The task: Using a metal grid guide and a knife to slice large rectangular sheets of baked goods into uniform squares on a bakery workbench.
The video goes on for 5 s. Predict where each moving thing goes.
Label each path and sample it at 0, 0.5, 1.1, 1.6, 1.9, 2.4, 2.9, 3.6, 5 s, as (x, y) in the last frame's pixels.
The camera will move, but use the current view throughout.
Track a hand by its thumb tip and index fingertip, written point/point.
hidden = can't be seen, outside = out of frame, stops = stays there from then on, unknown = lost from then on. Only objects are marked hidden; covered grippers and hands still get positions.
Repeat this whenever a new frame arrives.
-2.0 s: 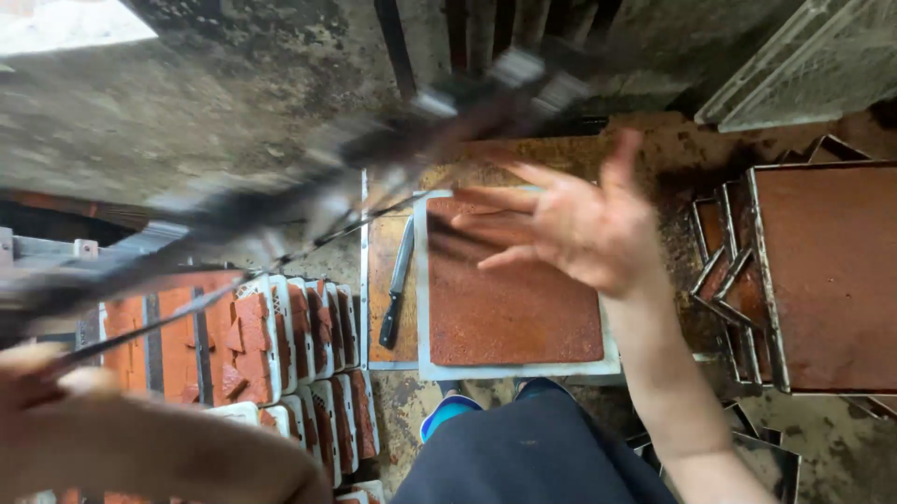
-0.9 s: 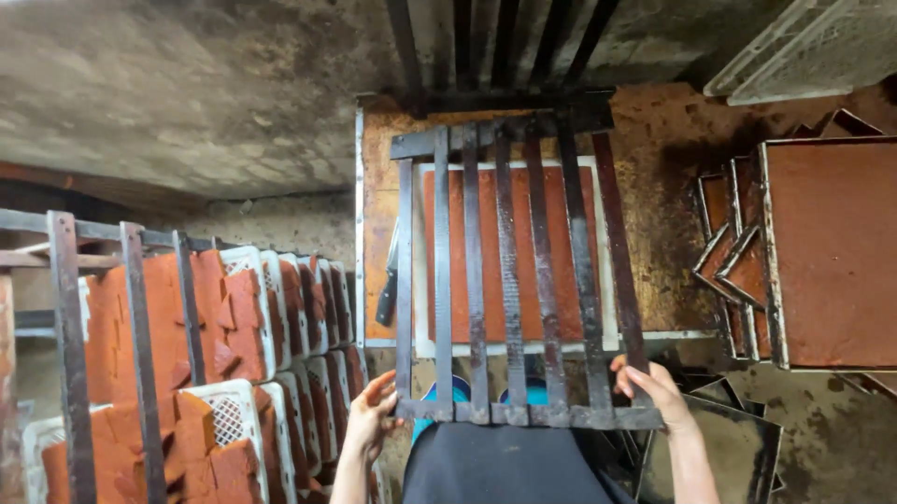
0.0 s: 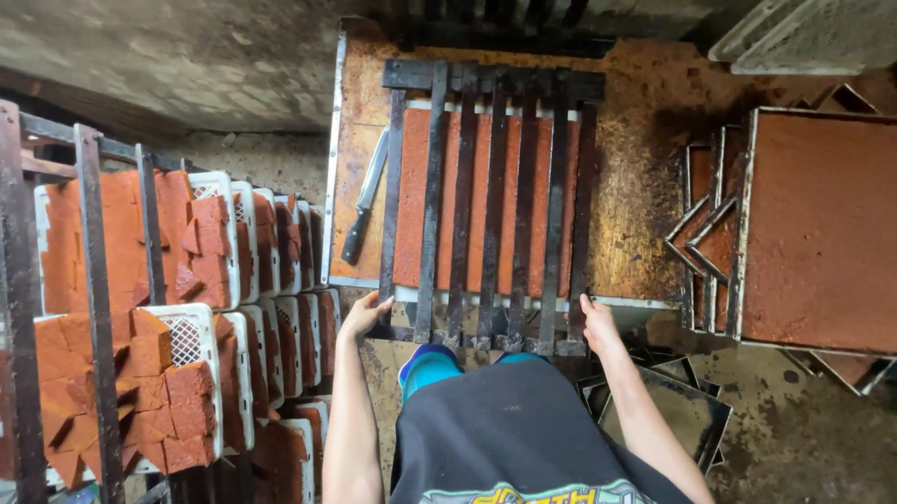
seven-bar metal grid guide: (491, 206) (483, 200) (479, 183) stops
black-handled knife: (366, 199) (366, 199) (358, 190) (396, 130) (413, 120) (414, 138) (408, 185) (400, 259) (409, 175)
left hand: (397, 297)/(391, 288) (389, 292)/(385, 293) (357, 230)/(350, 215) (402, 169)/(393, 170) (415, 154)/(404, 155) (415, 154)/(398, 161) (414, 199)/(396, 204) (404, 280)/(397, 296) (411, 209)/(403, 209)
right hand: (580, 291)/(580, 299) (574, 286)/(576, 291) (430, 275)/(430, 209) (425, 278)/(426, 214) (423, 279)/(424, 217) stops

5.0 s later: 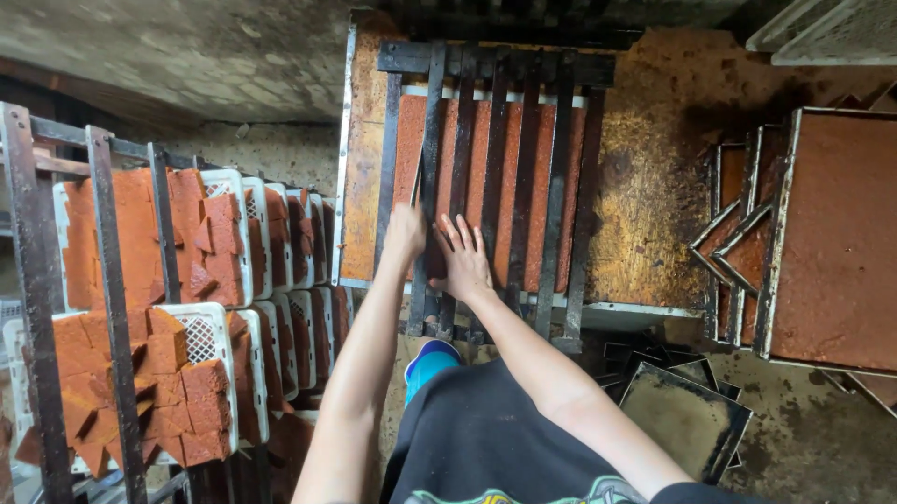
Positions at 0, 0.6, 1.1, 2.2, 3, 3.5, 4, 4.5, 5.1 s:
black-handled knife: (416, 189) (407, 275) (452, 129) (441, 245) (423, 346) (448, 143) (437, 227) (421, 305) (472, 125)
left hand: (420, 216)/(412, 215) (411, 299)/(405, 299) (457, 158)/(440, 150) (445, 262)/(427, 265) (424, 378)/(415, 391) (452, 173)/(443, 175) (441, 249)/(434, 256) (429, 332)/(421, 339) (478, 145)/(469, 147)
right hand: (428, 284)/(432, 226) (455, 297)/(452, 227) (461, 299)/(463, 236) (461, 288)/(460, 236) (453, 281)/(456, 231) (458, 285)/(461, 234) (464, 284)/(458, 235) (475, 296)/(472, 231) (486, 294)/(488, 235)

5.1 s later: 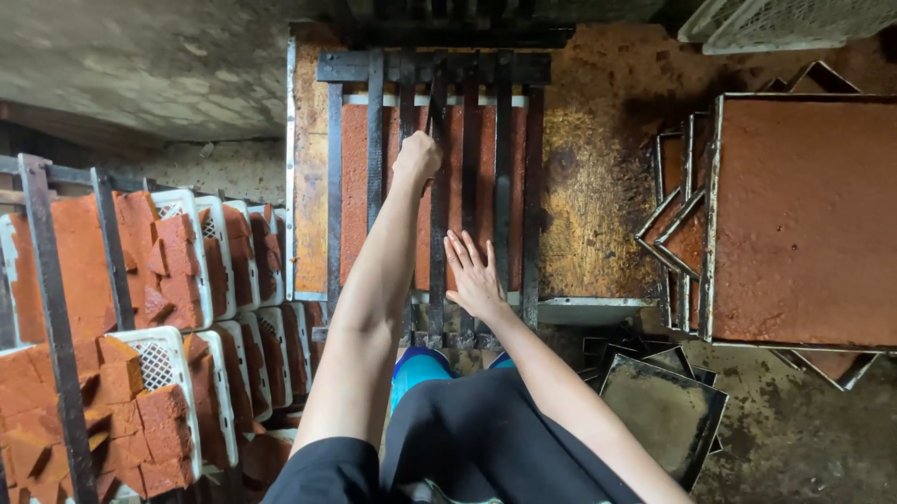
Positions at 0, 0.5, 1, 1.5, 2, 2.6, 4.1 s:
black-handled knife: (428, 129) (432, 180) (427, 242) (424, 320) (401, 320) (429, 191) (455, 142)
left hand: (434, 148)/(427, 151) (435, 190)/(411, 186) (433, 255)/(412, 253) (427, 344)/(419, 353) (411, 346)/(402, 353) (434, 222)/(421, 215) (466, 170)/(456, 172)
right hand: (448, 296)/(444, 237) (445, 292)/(446, 239) (455, 280)/(445, 242) (443, 293)/(444, 241) (446, 295)/(446, 240) (450, 290)/(446, 240) (478, 294)/(478, 247)

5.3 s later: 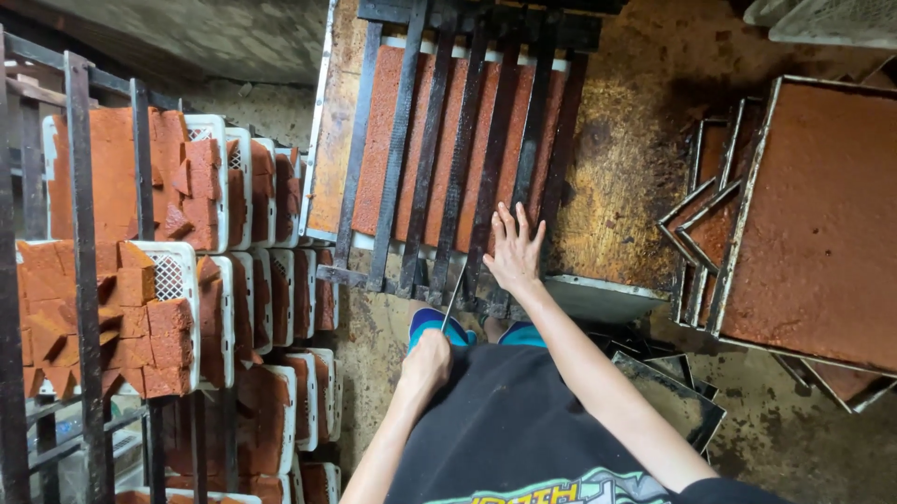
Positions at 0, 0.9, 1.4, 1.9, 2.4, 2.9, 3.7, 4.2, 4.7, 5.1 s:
black-handled knife: (450, 308) (491, 112) (450, 300) (487, 150) (520, 107) (523, 103) (509, 163) (496, 228) (474, 293) (465, 304)
left hand: (448, 342)/(437, 349) (493, 155)/(485, 146) (449, 326)/(439, 337) (486, 183)/(481, 178) (522, 127)/(511, 127) (526, 121)/(516, 124) (511, 187)/(492, 184) (501, 245)/(486, 249) (471, 327)/(460, 330) (464, 326)/(452, 340)
right hand: (485, 255)/(494, 212) (488, 257)/(498, 212) (484, 255)/(494, 210) (518, 265)/(525, 202) (515, 259)/(525, 203) stops

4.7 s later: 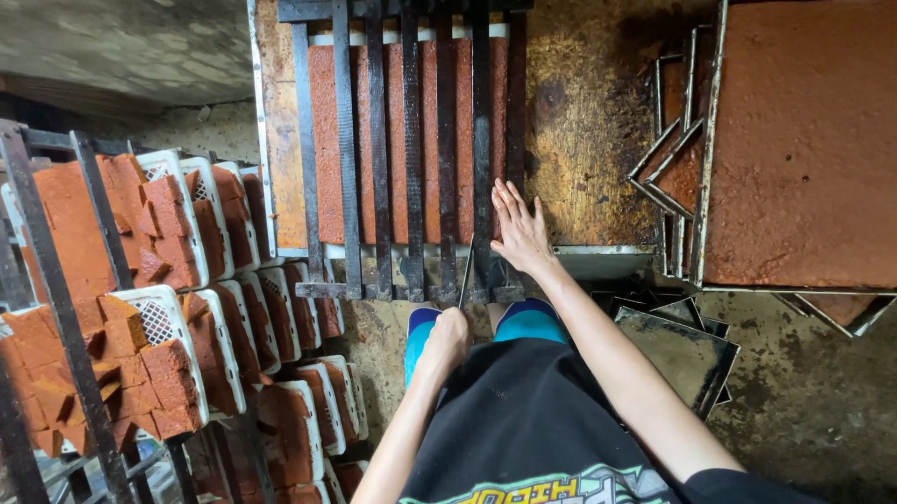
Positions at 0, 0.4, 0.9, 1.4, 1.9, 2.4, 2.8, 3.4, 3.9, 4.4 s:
seven-bar metal grid guide: (412, 143) (412, 143) (412, 143) (412, 143) (412, 143) (412, 143) (389, 147) (342, 21) outside outside
black-handled knife: (464, 287) (451, 304) (474, 89) (479, 138) (467, 273) (361, 276) (143, 275) (260, 207) (283, 168) (291, 157)
left hand: (466, 321)/(457, 326) (453, 328)/(444, 342) (476, 110)/(471, 112) (477, 166)/(470, 166) (470, 309)/(460, 305) (374, 299)/(380, 322) (186, 307)/(210, 317) (270, 227)/(260, 232) (298, 202)/(282, 202) (319, 133)/(311, 141)
right hand: (492, 245)/(492, 190) (490, 246)/(493, 189) (495, 245)/(496, 188) (493, 245)/(496, 193) (492, 245)/(492, 191) (449, 302)/(415, 264) (429, 291)/(368, 307) unknown

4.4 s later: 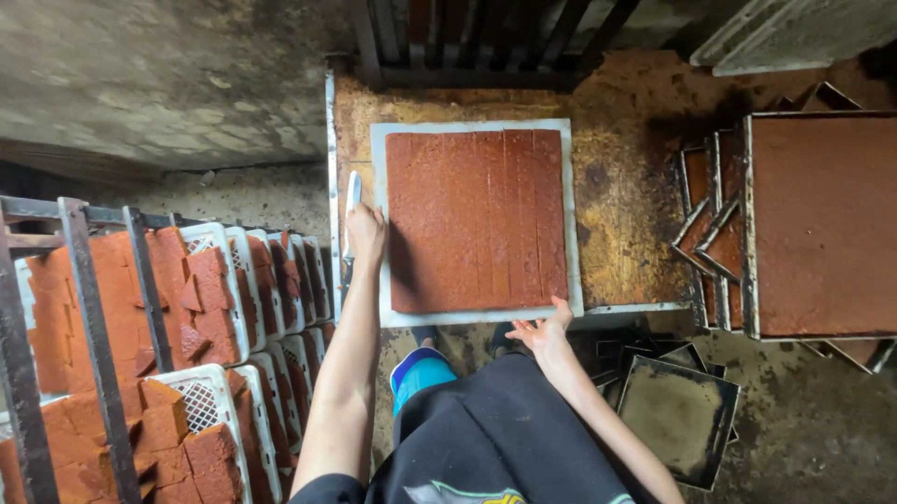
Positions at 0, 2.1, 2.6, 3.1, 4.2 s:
five-bar metal grid guide: hidden hidden hidden (85, 100) (460, 250)
brown cake sheet on white board: (476, 221) (493, 233) stops

